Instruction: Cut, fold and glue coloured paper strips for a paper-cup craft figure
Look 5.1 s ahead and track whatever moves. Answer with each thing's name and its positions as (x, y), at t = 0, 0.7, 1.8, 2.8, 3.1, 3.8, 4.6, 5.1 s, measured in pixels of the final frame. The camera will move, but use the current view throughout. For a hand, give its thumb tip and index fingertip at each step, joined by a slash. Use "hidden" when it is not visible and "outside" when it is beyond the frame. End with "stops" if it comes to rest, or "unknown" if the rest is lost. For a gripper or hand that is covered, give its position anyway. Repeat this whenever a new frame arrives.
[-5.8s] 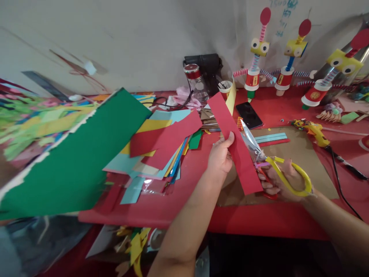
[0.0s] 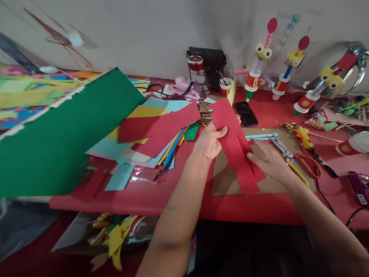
long red paper strip: (245, 148) (228, 167) (240, 162) (236, 162) (236, 162) (235, 162) (235, 161) (238, 160)
red paper offcut: (235, 154) (179, 127) stops
right hand: (252, 152)/(252, 145) (248, 163)/(245, 157) (266, 162)/(262, 165) (264, 161)/(267, 165) (269, 159)/(269, 161) (249, 179)/(247, 165) stops

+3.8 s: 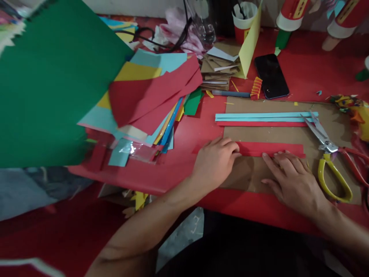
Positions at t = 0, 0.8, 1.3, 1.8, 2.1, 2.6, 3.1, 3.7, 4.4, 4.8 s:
long red paper strip: (249, 149) (249, 149) (253, 149) (253, 149) (248, 148) (246, 149) (243, 149) (246, 150) (241, 151) (238, 151)
left hand: (237, 153)/(235, 155) (201, 150)/(199, 153) (222, 166)/(239, 152) (234, 179)/(236, 154) (202, 163)/(202, 143) (261, 161)/(260, 157) (263, 148)/(269, 142) (268, 151)/(276, 151) stops
right hand: (265, 176)/(264, 155) (265, 175)/(266, 155) (265, 174)/(265, 155) (265, 174)/(265, 155) (265, 175)/(263, 156) (286, 169)/(277, 160) (291, 150)/(283, 147) (298, 151)/(282, 152) (298, 159)/(285, 156) (299, 160)/(287, 156)

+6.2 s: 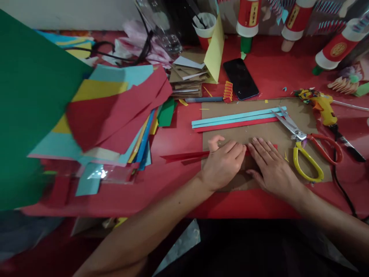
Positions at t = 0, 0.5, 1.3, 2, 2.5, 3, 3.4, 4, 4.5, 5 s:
long red paper strip: (219, 152) (226, 150) (229, 152) (228, 151) (227, 152) (224, 152) (224, 151) (228, 151) (235, 150) (234, 151)
left hand: (240, 150)/(244, 151) (205, 152)/(216, 149) (224, 150)/(225, 153) (221, 152)/(225, 151) (206, 156)/(216, 152) (189, 157)/(199, 149) (180, 152)/(191, 146) (163, 167)/(165, 138) (240, 172)/(238, 147) (239, 170)/(242, 148)
right hand: (248, 168)/(247, 145) (248, 168)/(246, 145) (243, 151)/(237, 151) (243, 151)/(236, 151) (250, 152)/(237, 148) (256, 151)/(237, 147) (257, 152)/(235, 149) (256, 152)/(238, 148) (257, 151)/(250, 150) (274, 153)/(263, 148)

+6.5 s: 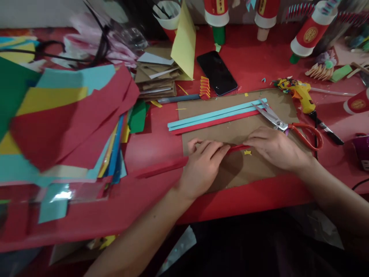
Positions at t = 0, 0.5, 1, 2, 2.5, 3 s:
long red paper strip: (208, 156) (199, 160) (194, 162) (197, 158) (196, 161) (193, 162)
yellow hot glue gun: (301, 93) (301, 93) (301, 93) (301, 93) (304, 90) outside
left hand: (222, 152)/(230, 148) (221, 159)/(230, 153) (224, 162)/(237, 153) (230, 144)/(240, 140) (232, 144)/(236, 143) (232, 144)/(235, 144)
right hand: (251, 144)/(242, 150) (250, 150)/(244, 149) (252, 152)/(243, 151) (293, 146)/(294, 133) (299, 103)/(301, 101) (352, 110)/outside

